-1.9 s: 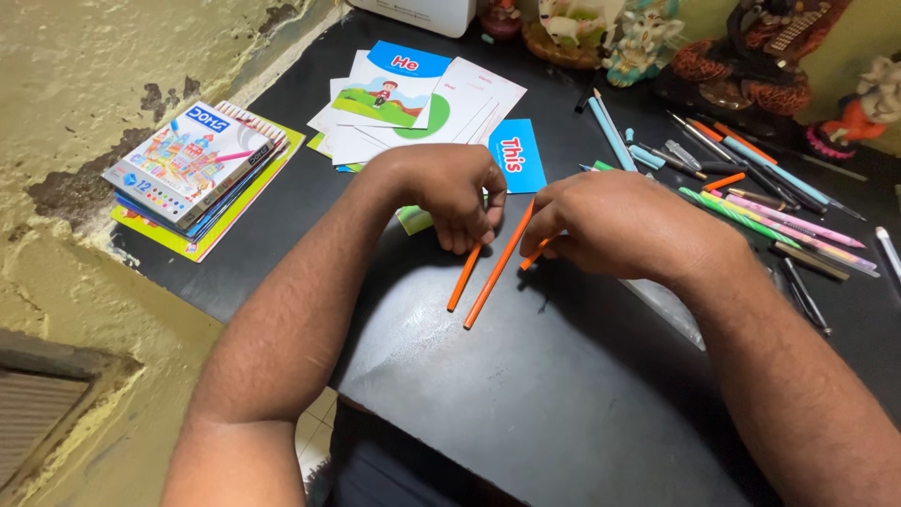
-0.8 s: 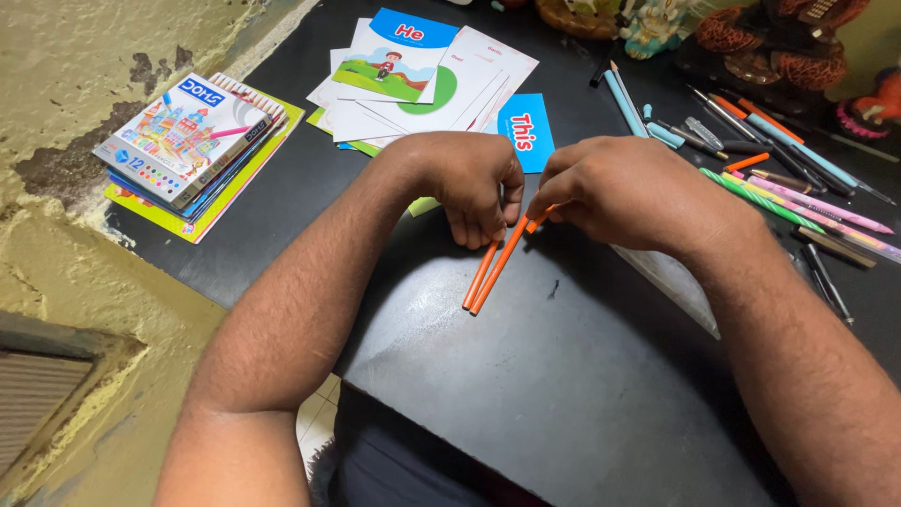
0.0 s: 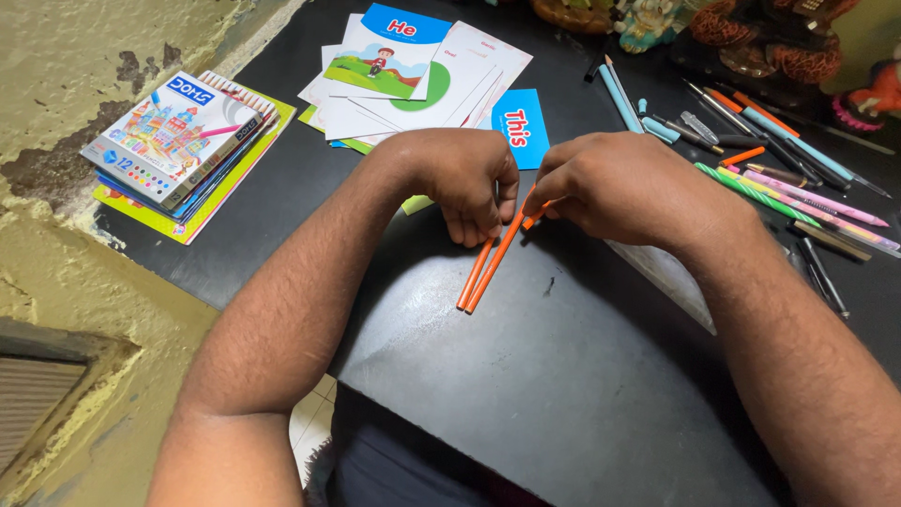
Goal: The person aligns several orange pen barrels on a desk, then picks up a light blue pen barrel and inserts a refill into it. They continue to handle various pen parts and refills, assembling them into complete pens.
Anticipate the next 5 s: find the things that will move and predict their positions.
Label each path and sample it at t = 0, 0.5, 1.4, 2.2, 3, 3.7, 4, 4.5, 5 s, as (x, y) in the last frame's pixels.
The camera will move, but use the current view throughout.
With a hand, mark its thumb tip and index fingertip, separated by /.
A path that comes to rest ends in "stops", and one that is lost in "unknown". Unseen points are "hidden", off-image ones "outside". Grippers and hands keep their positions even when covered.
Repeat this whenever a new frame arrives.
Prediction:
short orange pen piece: (531, 220) (526, 211) (527, 200) (520, 203) (520, 196) stops
left hand: (493, 237)/(495, 225) (491, 235)/(501, 211) (487, 222)/(507, 182) (480, 209)/(500, 177) (499, 201)/(504, 162) (500, 203)/(506, 164) (500, 204)/(509, 163) (501, 209)/(510, 168) (513, 186)/(510, 156)
right hand: (558, 218)/(522, 210) (542, 205)/(517, 196) (540, 191)/(518, 183) (548, 193)/(508, 187) (557, 172)/(545, 166) (578, 153)/(563, 149) (572, 159)/(569, 153) (570, 170)/(575, 159) (560, 193)/(569, 180)

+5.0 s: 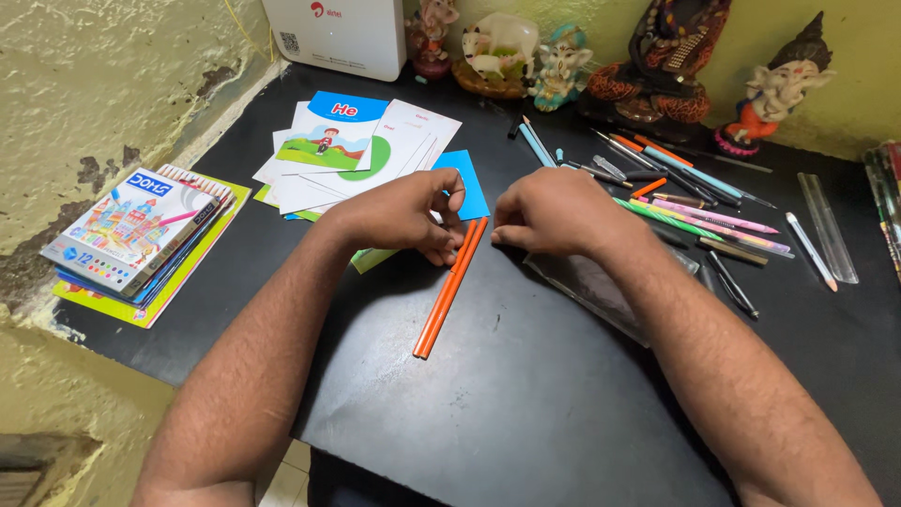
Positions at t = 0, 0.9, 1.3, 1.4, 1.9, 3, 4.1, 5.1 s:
orange pen barrel: (664, 151) (664, 151) (659, 150) (658, 150) (652, 150) (664, 117) (468, 339) (444, 342)
light blue pen: (693, 172) (693, 172) hidden hidden hidden (688, 138) (682, 193) (682, 193)
left hand: (457, 239)/(451, 213) (451, 246)/(456, 220) (500, 221)/(511, 185) (509, 233)/(529, 181) (514, 241)/(532, 178) (512, 247)/(533, 188) (492, 203)/(489, 194) (491, 213)/(486, 206)
right hand: (500, 240)/(507, 229) (499, 245)/(500, 231) (573, 182)/(565, 167) (632, 158)/(615, 144) (663, 176)/(672, 166) (668, 140)/(678, 133) (483, 326)/(470, 318) (462, 329)/(458, 319)

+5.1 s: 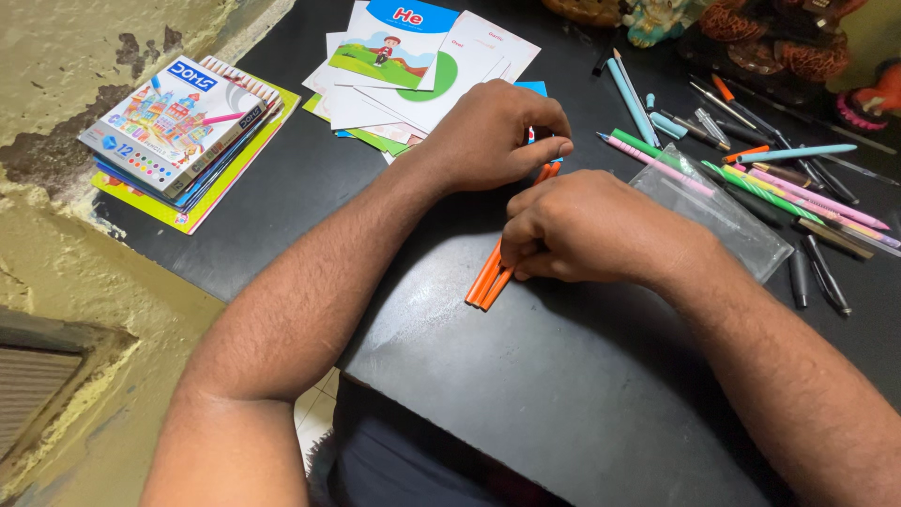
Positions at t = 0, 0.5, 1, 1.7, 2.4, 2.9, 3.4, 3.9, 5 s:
orange pen barrel: (497, 287) (498, 288) (496, 292) (494, 289) (505, 277) (505, 277) (505, 277) (502, 270) (502, 270)
left hand: (567, 149)/(560, 141) (567, 154)/(562, 142) (565, 153)/(561, 143) (566, 154)/(560, 144) (568, 153)/(562, 142) (565, 157)/(561, 144) (566, 157)/(560, 146) (604, 183)/(652, 126) (593, 161)/(616, 98)
right hand: (518, 276)/(514, 264) (518, 276)/(510, 264) (516, 290)/(515, 268) (511, 287)/(509, 267) (540, 255)/(538, 232) (535, 254)/(541, 235) (536, 257)/(540, 237) (765, 134)/(747, 111) (744, 167)/(740, 145)

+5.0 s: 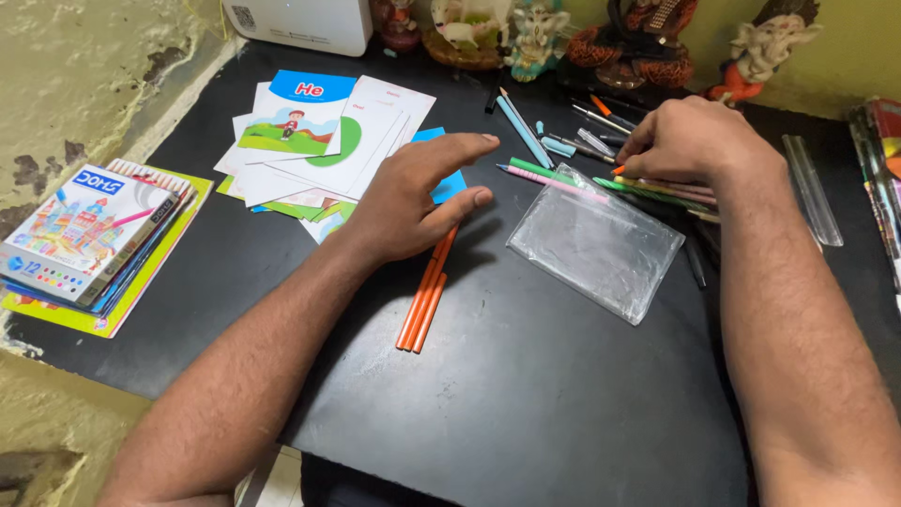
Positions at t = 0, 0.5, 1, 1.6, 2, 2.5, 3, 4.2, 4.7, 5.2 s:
short orange pen piece: (622, 169) (584, 171) (535, 174) (465, 248) (464, 247) (456, 251) stops
orange pen cap: (600, 104) (600, 104) (600, 104) (600, 104) (600, 104) (600, 104) (600, 104) (607, 111) (544, 153) (469, 204)
left hand: (486, 201)/(492, 146) (494, 211)/(502, 156) (458, 156)/(459, 133) (445, 145)/(445, 139) (446, 145)/(445, 140) (447, 147)/(446, 141) (451, 151)/(450, 145) (486, 186)/(491, 156) (448, 149)/(447, 133) (446, 143)/(446, 130)
right hand: (630, 179)/(625, 161) (618, 184)/(633, 164) (517, 206)/(535, 179) (482, 241)/(504, 220) (465, 261)/(494, 231) (466, 258)/(475, 232) (463, 248)/(474, 229) (611, 128)/(614, 121) (494, 184)/(495, 171) (489, 209)/(490, 177)

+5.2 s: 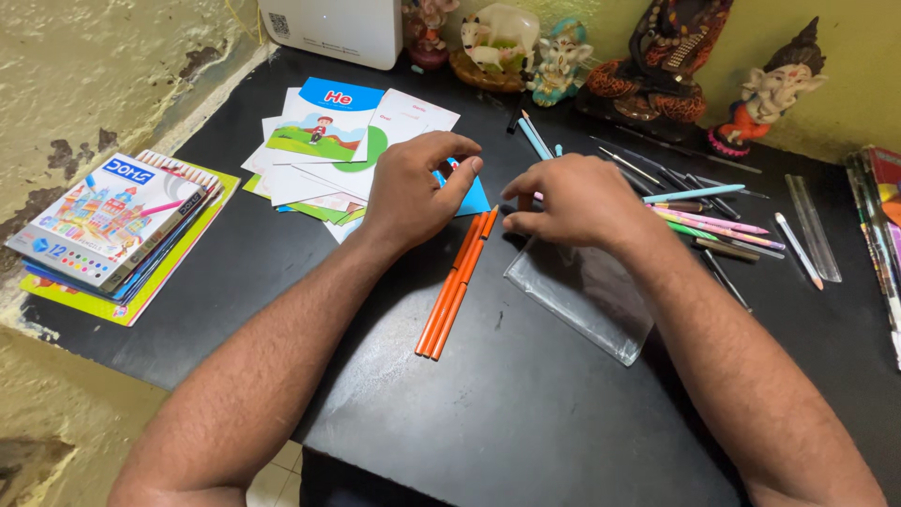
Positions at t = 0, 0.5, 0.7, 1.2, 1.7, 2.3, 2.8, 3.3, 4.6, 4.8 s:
left hand: (476, 163)/(475, 151) (477, 164)/(476, 153) (476, 165)/(475, 154) (480, 168)/(480, 156) (479, 172)/(479, 167) (481, 174)/(480, 170) (481, 175)/(480, 171) (481, 175)/(481, 170) (527, 282)/(548, 148) (515, 250)/(516, 119)
right hand: (509, 228)/(510, 198) (507, 221)/(504, 211) (510, 221)/(503, 210) (512, 216)/(502, 209) (503, 233)/(512, 218) (498, 237)/(508, 223) (492, 250)/(515, 237) (492, 251)/(514, 237) (776, 162)/(748, 113) (785, 159)/(757, 101)

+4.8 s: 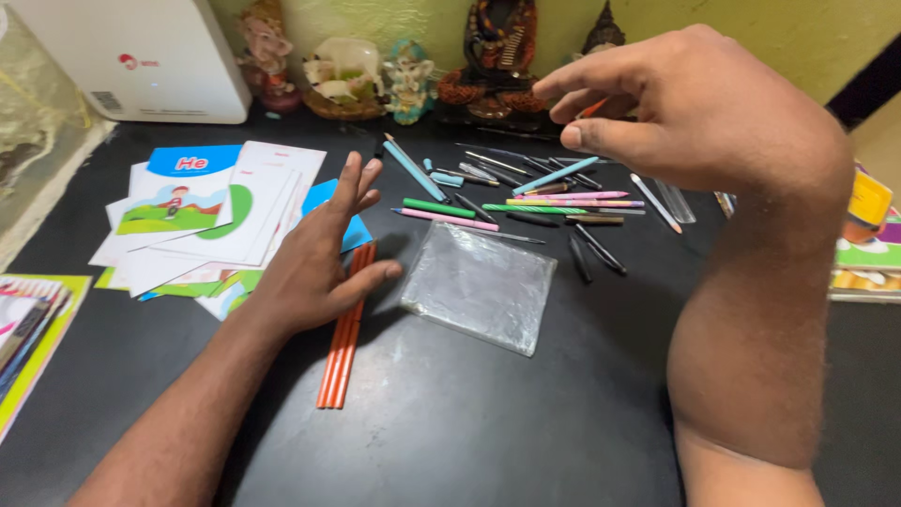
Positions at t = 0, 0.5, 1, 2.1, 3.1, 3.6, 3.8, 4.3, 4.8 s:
light blue pen barrel: (411, 170) (411, 170) (411, 170) (411, 170) (402, 179) (408, 200) stops
blue and black pencil: (415, 166) (415, 166) (415, 166) (410, 158) (439, 177) (445, 137) (451, 113) (441, 92) (431, 140)
left hand: (396, 272)/(348, 150) (372, 234)/(338, 145) (381, 249)/(377, 176) (381, 251)/(375, 184) (378, 249)/(377, 193) (378, 250)/(376, 195) (376, 248)/(374, 194) (374, 246)/(370, 193) (369, 242)/(363, 189)
right hand: (582, 132)/(547, 85) (547, 136)/(523, 93) (508, 165)/(499, 122) (442, 195)/(431, 191) (448, 201)/(454, 182) (455, 155)/(459, 141) (461, 136)/(465, 120) (457, 114)/(462, 101) (462, 167)/(464, 150)

